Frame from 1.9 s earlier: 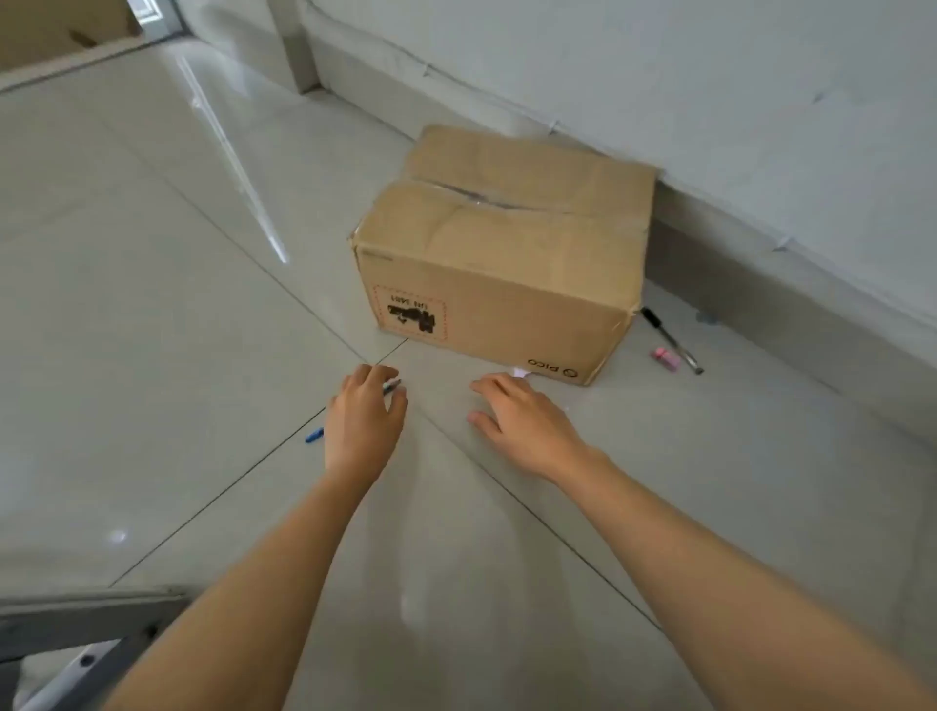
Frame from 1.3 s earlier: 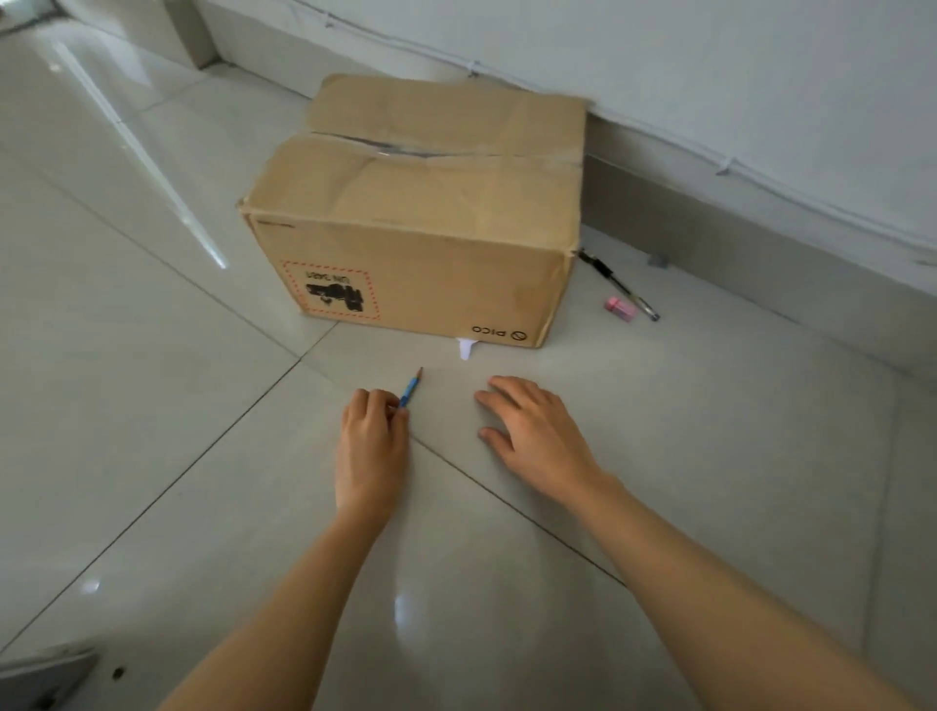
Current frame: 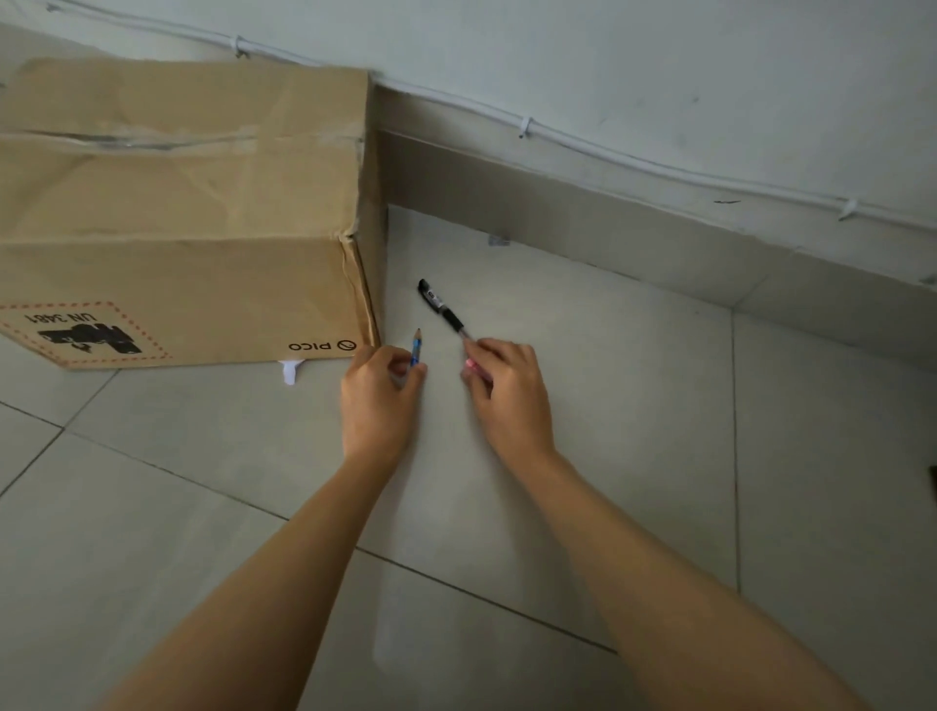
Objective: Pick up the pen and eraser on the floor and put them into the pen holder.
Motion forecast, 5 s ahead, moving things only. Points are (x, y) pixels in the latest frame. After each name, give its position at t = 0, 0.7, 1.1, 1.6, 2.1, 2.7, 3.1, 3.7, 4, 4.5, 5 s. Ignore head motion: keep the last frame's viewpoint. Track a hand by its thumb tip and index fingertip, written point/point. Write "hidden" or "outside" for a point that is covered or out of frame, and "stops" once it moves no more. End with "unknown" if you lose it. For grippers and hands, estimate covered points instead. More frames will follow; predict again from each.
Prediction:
blue pencil: (413, 361) (421, 364) (422, 370) (413, 385) (431, 395) (440, 363) (451, 374) (478, 385) (476, 389) (457, 328) hidden
black pen: (461, 331) (463, 344) (463, 344) (452, 356) (437, 358) (449, 359) (450, 359) (479, 379) (473, 381) (454, 312) hidden
pink eraser: (473, 367) (478, 383) (478, 383) (473, 387) (465, 389) (461, 396) (485, 386) (521, 389) (542, 378) (556, 350) hidden
small grey sharpener: (499, 239) hidden hidden hidden (471, 373) (473, 381) (490, 374) hidden hidden hidden hidden
left hand: (417, 364)/(408, 357) (440, 344)/(428, 318) (441, 349)/(429, 325) (412, 410)/(406, 383) (428, 380)/(414, 360) (426, 366)/(439, 365) (433, 383)/(448, 328) (466, 378)/(464, 363) (464, 381)/(459, 366) (453, 337)/(456, 342) unknown
right hand: (469, 367)/(468, 342) (476, 257)/(490, 228) (481, 299)/(482, 280) (450, 386)/(465, 339) (444, 387)/(463, 355) (437, 399)/(462, 360) (465, 388)/(469, 360) (499, 392)/(501, 360) (518, 377)/(522, 354) (543, 326)/(549, 319) unknown

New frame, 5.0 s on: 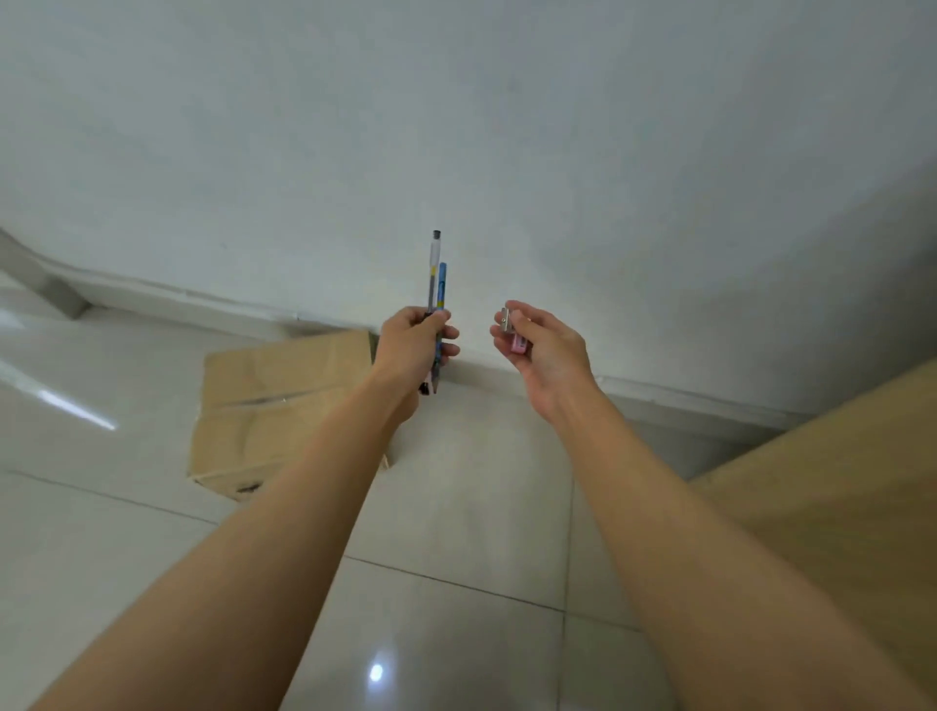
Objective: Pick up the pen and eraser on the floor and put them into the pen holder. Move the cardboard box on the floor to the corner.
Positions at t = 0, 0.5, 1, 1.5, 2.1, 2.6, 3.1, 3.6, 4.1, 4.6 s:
blue pencil: (439, 325) hidden hidden hidden hidden outside outside hidden hidden hidden
black pen: (432, 305) hidden hidden hidden hidden outside outside hidden hidden hidden
pink eraser: (520, 342) hidden hidden outside outside outside outside outside outside hidden
small grey sharpener: (507, 318) hidden hidden outside outside outside hidden hidden hidden hidden

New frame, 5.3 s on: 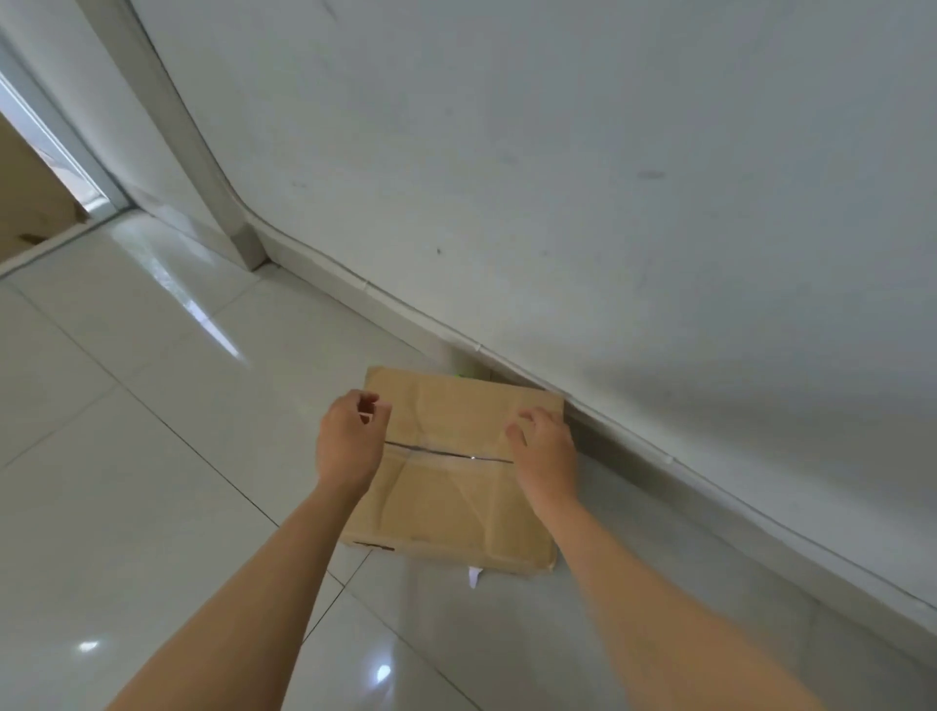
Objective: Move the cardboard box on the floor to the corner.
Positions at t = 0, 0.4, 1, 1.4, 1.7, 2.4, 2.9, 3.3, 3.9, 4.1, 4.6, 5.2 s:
cardboard box: (451, 469) (445, 472) (452, 472) (447, 473) (448, 471) (407, 437) (215, 317) outside outside (26, 224) (72, 257) (64, 249)
left hand: (384, 400)/(378, 397) (387, 421)/(361, 404) (385, 425)/(356, 406) (384, 429)/(350, 409) (384, 427)/(347, 406) (318, 390)/(275, 374) outside outside outside outside outside outside
right hand: (512, 423)/(517, 415) (506, 436)/(525, 417) (512, 439)/(565, 430) (509, 442)/(561, 424) (511, 442)/(563, 425) (472, 386)/(529, 359) (260, 183)/(333, 142) outside/(67, 25) outside/(10, 67) (26, 145)/(59, 121) (71, 191)/(100, 171) (53, 234)/(62, 224)

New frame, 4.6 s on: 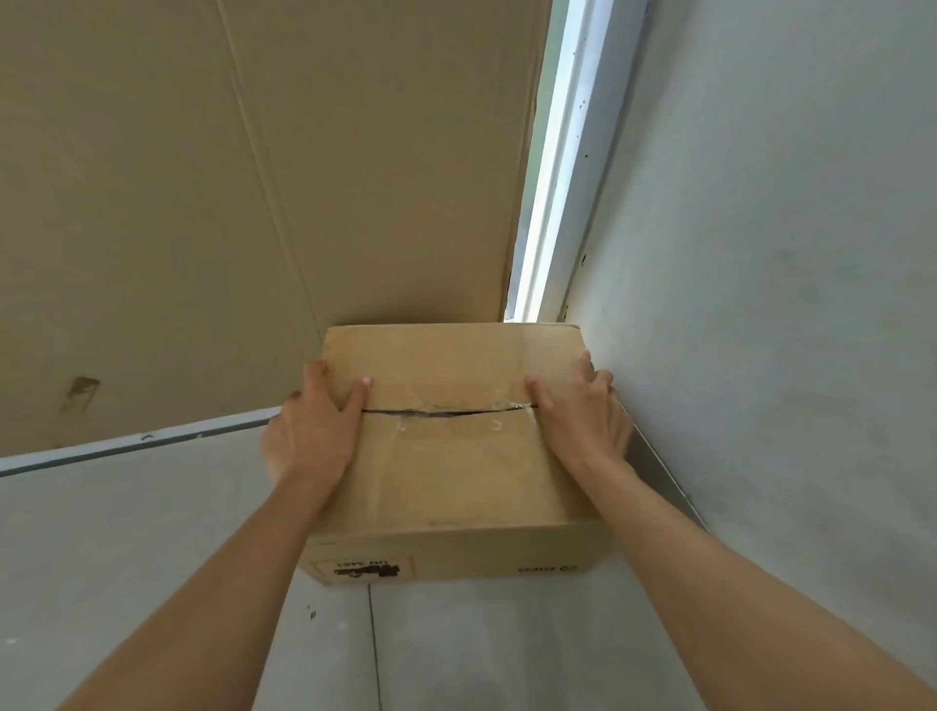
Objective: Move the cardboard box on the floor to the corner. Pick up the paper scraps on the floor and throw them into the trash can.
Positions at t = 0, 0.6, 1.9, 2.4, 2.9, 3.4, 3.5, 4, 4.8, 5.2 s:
cardboard box: (451, 444) (458, 443) (491, 424) (491, 420) (494, 423) (495, 410) (495, 410) (495, 410) (495, 410) hidden
left hand: (362, 374)/(319, 363) (395, 445)/(369, 384) (427, 415)/(371, 372) (388, 432)/(345, 410) (391, 437)/(368, 410) (441, 481)/(403, 414) (439, 476)/(401, 419) outside/(649, 78) unknown
right hand: (536, 370)/(591, 345) (484, 475)/(497, 436) (567, 439)/(647, 420) (573, 451)/(665, 441) (562, 448)/(600, 398) (562, 448)/(579, 407) (555, 442)/(573, 408) outside/(927, 59) unknown

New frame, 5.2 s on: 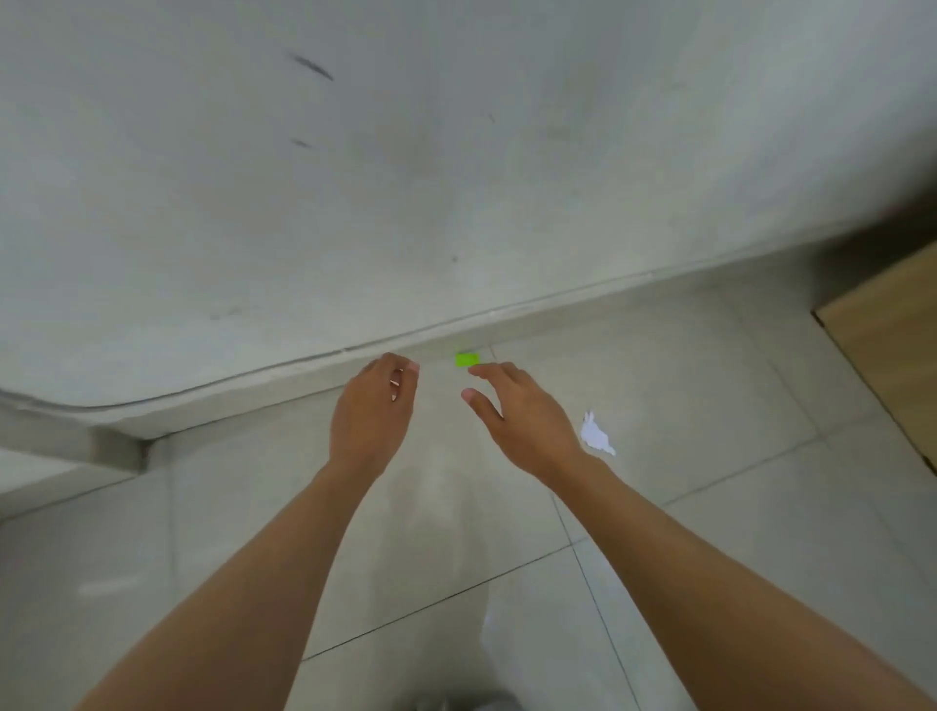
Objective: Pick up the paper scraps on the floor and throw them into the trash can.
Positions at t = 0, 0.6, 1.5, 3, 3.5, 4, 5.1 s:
white paper scrap: (596, 434) (596, 434) (585, 422) (567, 412) (565, 412) (563, 413) (631, 435)
green paper scrap: (467, 359) (474, 363) (559, 407) (547, 411) (544, 411) (546, 419) (605, 429)
blue paper scrap: hidden (536, 463) (536, 463) (556, 415) (556, 417) (554, 417) (617, 437)
left hand: (410, 359)/(415, 369) (478, 385)/(472, 360) (551, 417)/(558, 409) (536, 412)/(543, 406) (550, 415)/(549, 407) (544, 413)/(549, 411) (612, 423)/(612, 427)
right hand: (468, 386)/(471, 365) (508, 409)/(512, 391) (582, 434)/(589, 426) (552, 420)/(563, 397) (558, 422)/(565, 410) (554, 418)/(559, 406) (619, 432)/(623, 432)

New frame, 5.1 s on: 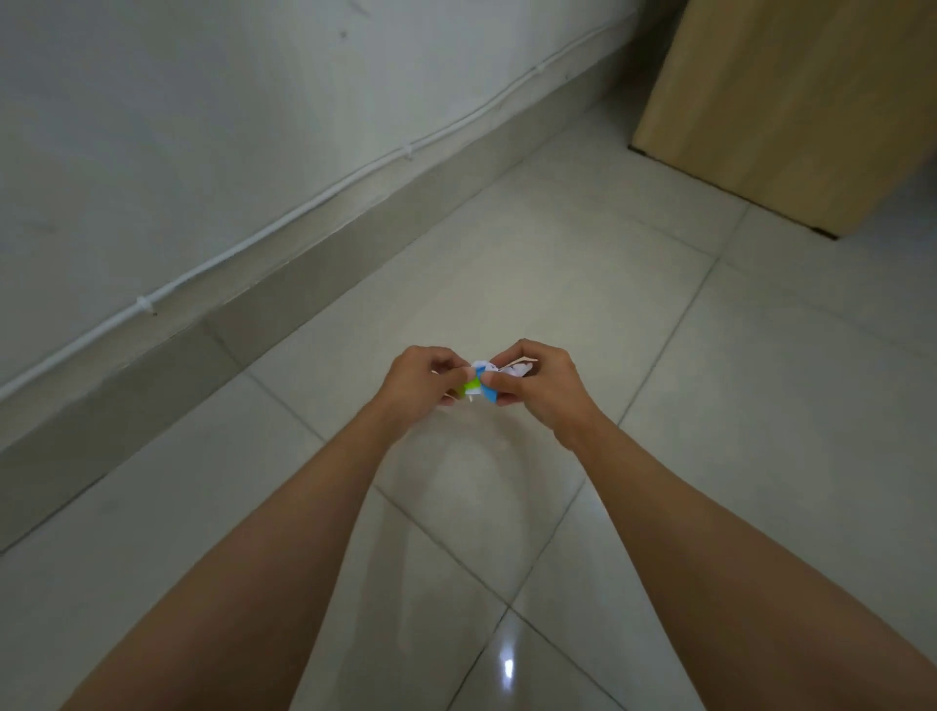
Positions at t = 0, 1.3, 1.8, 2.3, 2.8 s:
white paper scrap: (504, 371) outside hidden outside outside
green paper scrap: (470, 386) outside hidden outside outside
blue paper scrap: (488, 387) outside outside outside hidden
left hand: (469, 369)/(473, 376) outside unknown
right hand: (485, 377)/(492, 374) outside unknown

